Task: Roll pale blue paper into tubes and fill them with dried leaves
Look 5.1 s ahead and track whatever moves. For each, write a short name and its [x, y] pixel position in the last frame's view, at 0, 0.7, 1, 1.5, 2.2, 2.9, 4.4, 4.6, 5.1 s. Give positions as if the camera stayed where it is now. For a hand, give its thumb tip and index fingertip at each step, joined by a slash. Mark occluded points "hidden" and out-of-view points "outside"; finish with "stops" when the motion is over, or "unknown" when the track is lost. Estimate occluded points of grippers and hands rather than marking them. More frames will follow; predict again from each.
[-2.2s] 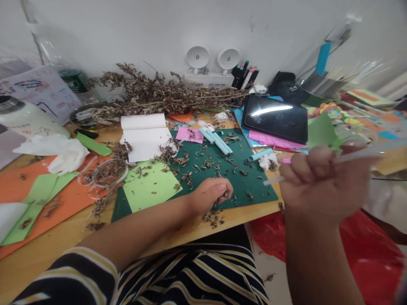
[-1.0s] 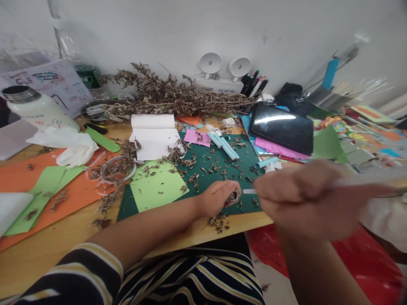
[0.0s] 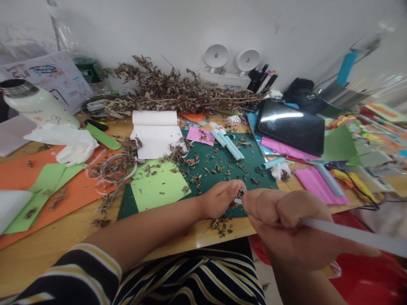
translucent white plastic rod: [305, 222] [246, 199] [256, 187] [287, 187] [277, 174] [386, 204] [314, 205] [355, 238] [326, 199]
pale blue paper tube: [237, 198] hidden hidden hidden hidden [237, 203] [231, 205] [237, 202] [239, 204]
left hand: [238, 184]/[243, 201] [236, 182]/[241, 201] [239, 190]/[250, 205] [248, 196]/[242, 205] [247, 197]/[240, 204] [249, 192]/[243, 203] [243, 181]/[240, 204] [237, 184]/[240, 206] [238, 192]/[241, 209]
right hand: [367, 217]/[297, 227] [234, 200]/[235, 193] [238, 200]/[243, 186] [263, 201]/[268, 188] [258, 184]/[263, 181] outside/[347, 229] [296, 210]/[282, 224] outside/[336, 245] [333, 198]/[293, 212]

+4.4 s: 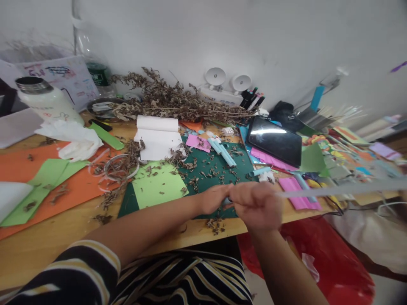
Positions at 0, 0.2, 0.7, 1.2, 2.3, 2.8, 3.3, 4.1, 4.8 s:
translucent white plastic rod: [289, 195] [317, 221] [297, 191] [284, 195] [259, 179] [259, 178] [244, 187] [239, 193] [312, 198]
pale blue paper tube: [226, 202] [231, 200] [233, 202] [229, 203] [235, 197] [232, 197] [231, 197] [235, 200] [236, 202]
left hand: [237, 182]/[234, 202] [232, 183]/[234, 204] [233, 190]/[235, 207] [230, 190]/[229, 206] [233, 183]/[239, 197] [233, 184]/[237, 197] [233, 185]/[236, 196] [238, 188]/[238, 201] [236, 189]/[237, 202]
right hand: [278, 198]/[268, 212] [346, 228]/[306, 229] [301, 188]/[276, 203] [275, 194]/[263, 207] [241, 197]/[241, 187] [239, 191]/[238, 194] [235, 197]/[234, 197] [241, 201]/[238, 204] [334, 197]/[296, 210]

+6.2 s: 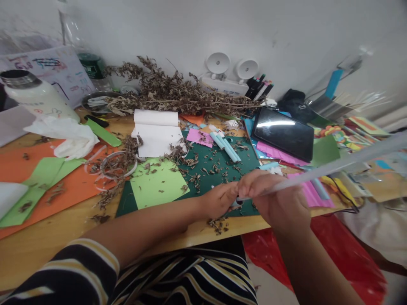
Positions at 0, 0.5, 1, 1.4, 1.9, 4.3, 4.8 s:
translucent white plastic rod: [293, 182] [327, 200] [335, 197] [255, 203] [255, 199] [300, 184] [297, 188]
pale blue paper tube: [237, 203] [239, 203] [221, 188] [216, 181] [229, 192] [231, 201] [233, 201]
left hand: [239, 190]/[242, 203] [238, 192]/[239, 205] [233, 168]/[229, 174] [216, 157]/[215, 156] [222, 162]/[228, 168] [243, 210]/[239, 208] [243, 211]/[239, 209]
right hand: [295, 186]/[257, 200] [382, 200]/[302, 209] [321, 192]/[295, 206] [254, 195]/[247, 187] [232, 206]/[238, 192] [321, 190]/[282, 206] [343, 182]/[293, 201]

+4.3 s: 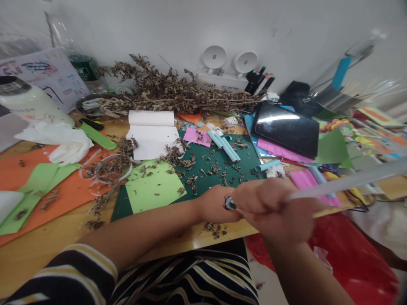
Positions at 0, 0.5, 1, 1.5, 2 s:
translucent white plastic rod: [299, 194] [296, 197] [324, 204] [280, 186] [306, 194]
right hand: [322, 205]/[279, 216] [351, 197]/[292, 210] [310, 195]/[288, 211] [284, 200]/[274, 219] [290, 206]/[252, 200]

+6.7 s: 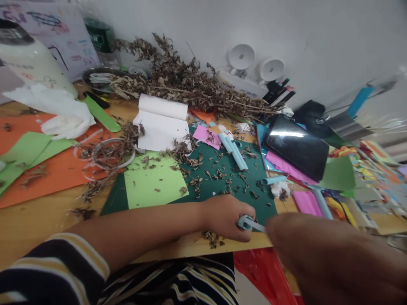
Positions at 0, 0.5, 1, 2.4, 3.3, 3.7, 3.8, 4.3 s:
translucent white plastic rod: hidden hidden [387, 238] [257, 196] stops
pale blue paper tube: [245, 223] [235, 219] [236, 243] [231, 210] [239, 222] [236, 238] [236, 241] [235, 258]
left hand: [248, 237]/[244, 230] [243, 231]/[240, 227] [253, 265]/[239, 254] [242, 180]/[229, 184] [256, 234]/[239, 221] [251, 247]/[236, 233] [249, 252]/[235, 238] [249, 270]/[235, 248]

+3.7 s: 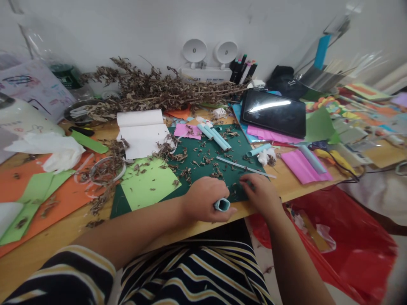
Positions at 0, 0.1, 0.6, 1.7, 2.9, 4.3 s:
pale blue paper tube: [222, 204] [222, 207] [227, 221] [220, 192] [222, 191] [224, 192]
pinch of dried leaves: hidden hidden [214, 169] [234, 181] [218, 187] hidden
left hand: [234, 207]/[222, 201] [234, 211]/[222, 205] [238, 226]/[226, 214] [228, 195]/[222, 190] [231, 195]/[222, 187] [234, 201]/[225, 190]
right hand: [242, 182]/[238, 181] [239, 179]/[236, 176] [210, 178]/[211, 162] [235, 178]/[233, 175] [223, 192]/[220, 191] [223, 199]/[220, 194]

